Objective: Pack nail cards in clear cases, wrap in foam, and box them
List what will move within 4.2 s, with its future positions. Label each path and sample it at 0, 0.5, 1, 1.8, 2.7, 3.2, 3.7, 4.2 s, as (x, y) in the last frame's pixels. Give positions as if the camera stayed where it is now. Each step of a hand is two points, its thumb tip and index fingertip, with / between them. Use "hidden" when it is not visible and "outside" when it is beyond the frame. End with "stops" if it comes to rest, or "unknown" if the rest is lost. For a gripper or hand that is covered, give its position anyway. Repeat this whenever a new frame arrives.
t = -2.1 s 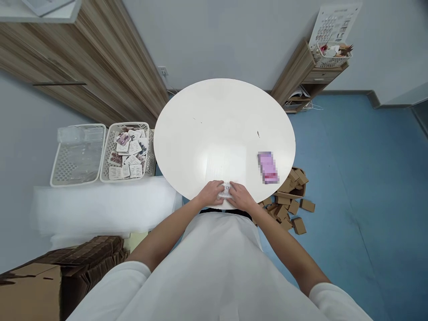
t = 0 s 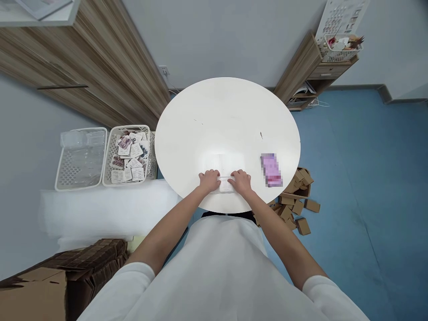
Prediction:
left hand: (219, 180)/(219, 176) (220, 194)/(223, 183) (221, 183)/(222, 182) (211, 176)/(208, 166) (225, 189)/(229, 177) (226, 191)/(229, 179) (224, 193)/(227, 183) unknown
right hand: (230, 179)/(232, 176) (232, 194)/(230, 186) (231, 183)/(232, 181) (243, 175)/(246, 167) (238, 173)/(241, 171) (229, 174)/(228, 170) (231, 183)/(228, 172) (230, 183)/(227, 171)

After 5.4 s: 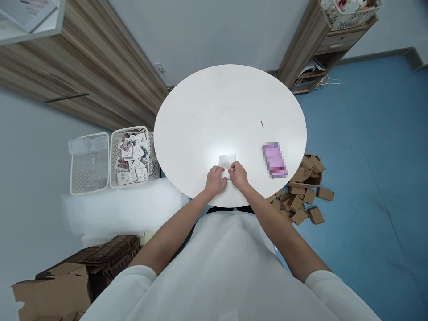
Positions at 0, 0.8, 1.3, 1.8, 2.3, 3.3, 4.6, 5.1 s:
white foam wrap with nail card case: (227, 166) (228, 167) (228, 177) (228, 167) (228, 166) (219, 166) (168, 149) (168, 148)
left hand: (226, 178)/(225, 170) (224, 180)/(228, 166) (225, 183)/(228, 179) (224, 172)/(222, 165) (224, 170)/(218, 161) (213, 172)/(212, 169) (167, 159)/(162, 153) (167, 172)/(157, 165)
right hand: (232, 171)/(231, 168) (233, 179)/(226, 167) (231, 185)/(228, 180) (232, 169)/(232, 162) (236, 169)/(239, 162) (227, 168)/(226, 164) (180, 153)/(179, 148) unknown

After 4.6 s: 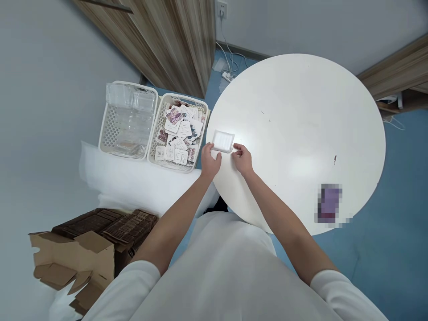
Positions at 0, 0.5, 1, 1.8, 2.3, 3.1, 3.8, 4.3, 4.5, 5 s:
brown cardboard mailer box: (72, 266) (72, 266) (72, 266) (72, 266) (61, 278) (154, 222) (283, 193) (283, 187) stops
left hand: (219, 154)/(215, 145) (223, 177)/(216, 165) (185, 244)/(179, 239) (114, 291)/(110, 286) (99, 301)/(101, 290) (146, 240)/(146, 226) (252, 203)/(247, 191) (256, 192)/(249, 184) (257, 193)/(247, 181) (263, 209)/(269, 200)

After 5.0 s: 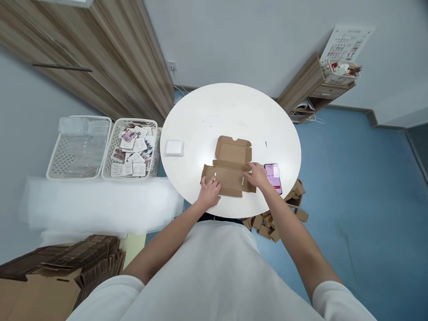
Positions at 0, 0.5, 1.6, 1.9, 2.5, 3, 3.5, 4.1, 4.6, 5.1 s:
brown cardboard mailer box: (230, 171) (230, 171) (228, 173) (225, 172) (222, 173) (223, 175) (222, 176) (222, 177) (226, 175) (226, 175)
left hand: (219, 197)/(222, 188) (218, 195)/(224, 184) (221, 193)/(222, 167) (223, 194)/(220, 169) (201, 188)/(202, 179) (211, 184)/(208, 181) (208, 184)/(208, 183) (218, 204)/(213, 172) (217, 200)/(214, 171) (219, 201)/(217, 172)
right hand: (244, 173)/(246, 165) (241, 174)/(241, 163) (239, 183)/(238, 171) (230, 194)/(227, 170) (231, 192)/(226, 171) (230, 196)/(225, 173) (232, 200)/(225, 174) (232, 200)/(226, 174) (248, 190)/(255, 175) (240, 191)/(242, 179)

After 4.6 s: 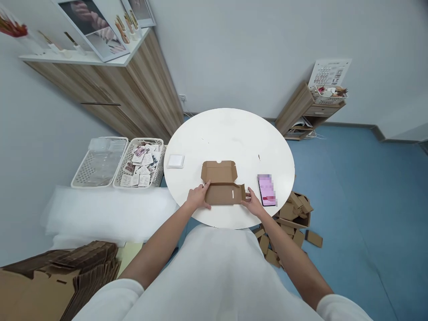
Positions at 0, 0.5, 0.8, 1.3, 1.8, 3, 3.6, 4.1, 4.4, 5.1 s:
white foam wrap with nail card case: (176, 161) (176, 161) (176, 161) (176, 161) (176, 161) (176, 161) (175, 160) (176, 161) (177, 162) (231, 184)
brown cardboard mailer box: (221, 185) (221, 186) (223, 189) (225, 186) (225, 186) (231, 178) stops
left hand: (211, 209)/(210, 182) (213, 210)/(213, 182) (213, 213)/(214, 185) (214, 212)/(213, 184) (213, 201)/(210, 192) (209, 194)/(206, 188) (173, 166)/(166, 163) (173, 166)/(171, 161) (175, 168)/(173, 162) (226, 194)/(227, 183)
right hand: (242, 201)/(250, 186) (233, 200)/(236, 189) (238, 199)/(238, 196) (238, 199)/(239, 196) (240, 201)/(241, 197) (241, 202)/(251, 188) (183, 170)/(188, 169) (182, 165)/(185, 163) (185, 166)/(187, 163) (238, 191)/(238, 187)

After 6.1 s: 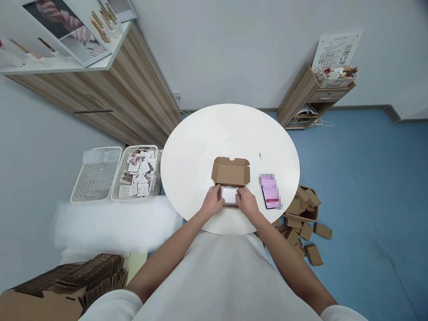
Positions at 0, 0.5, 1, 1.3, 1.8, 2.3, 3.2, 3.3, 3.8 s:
brown cardboard mailer box: (231, 182) (231, 182) (229, 179) (227, 178) (228, 188) (231, 192) (228, 193) (228, 195) (228, 198)
left hand: (221, 198)/(219, 184) (217, 195)/(220, 190) (208, 164)/(210, 167) (206, 164)/(214, 168) (200, 177)/(215, 177) (215, 193)/(212, 186) (215, 202)/(215, 191) (214, 202)/(216, 192) (217, 209)/(212, 193)
right hand: (239, 195)/(237, 193) (245, 198)/(248, 188) (252, 164)/(249, 166) (244, 170)/(243, 164) (251, 192)/(244, 177) (248, 192)/(247, 185) (243, 201)/(243, 194) (243, 202)/(244, 196) (246, 196)/(245, 195)

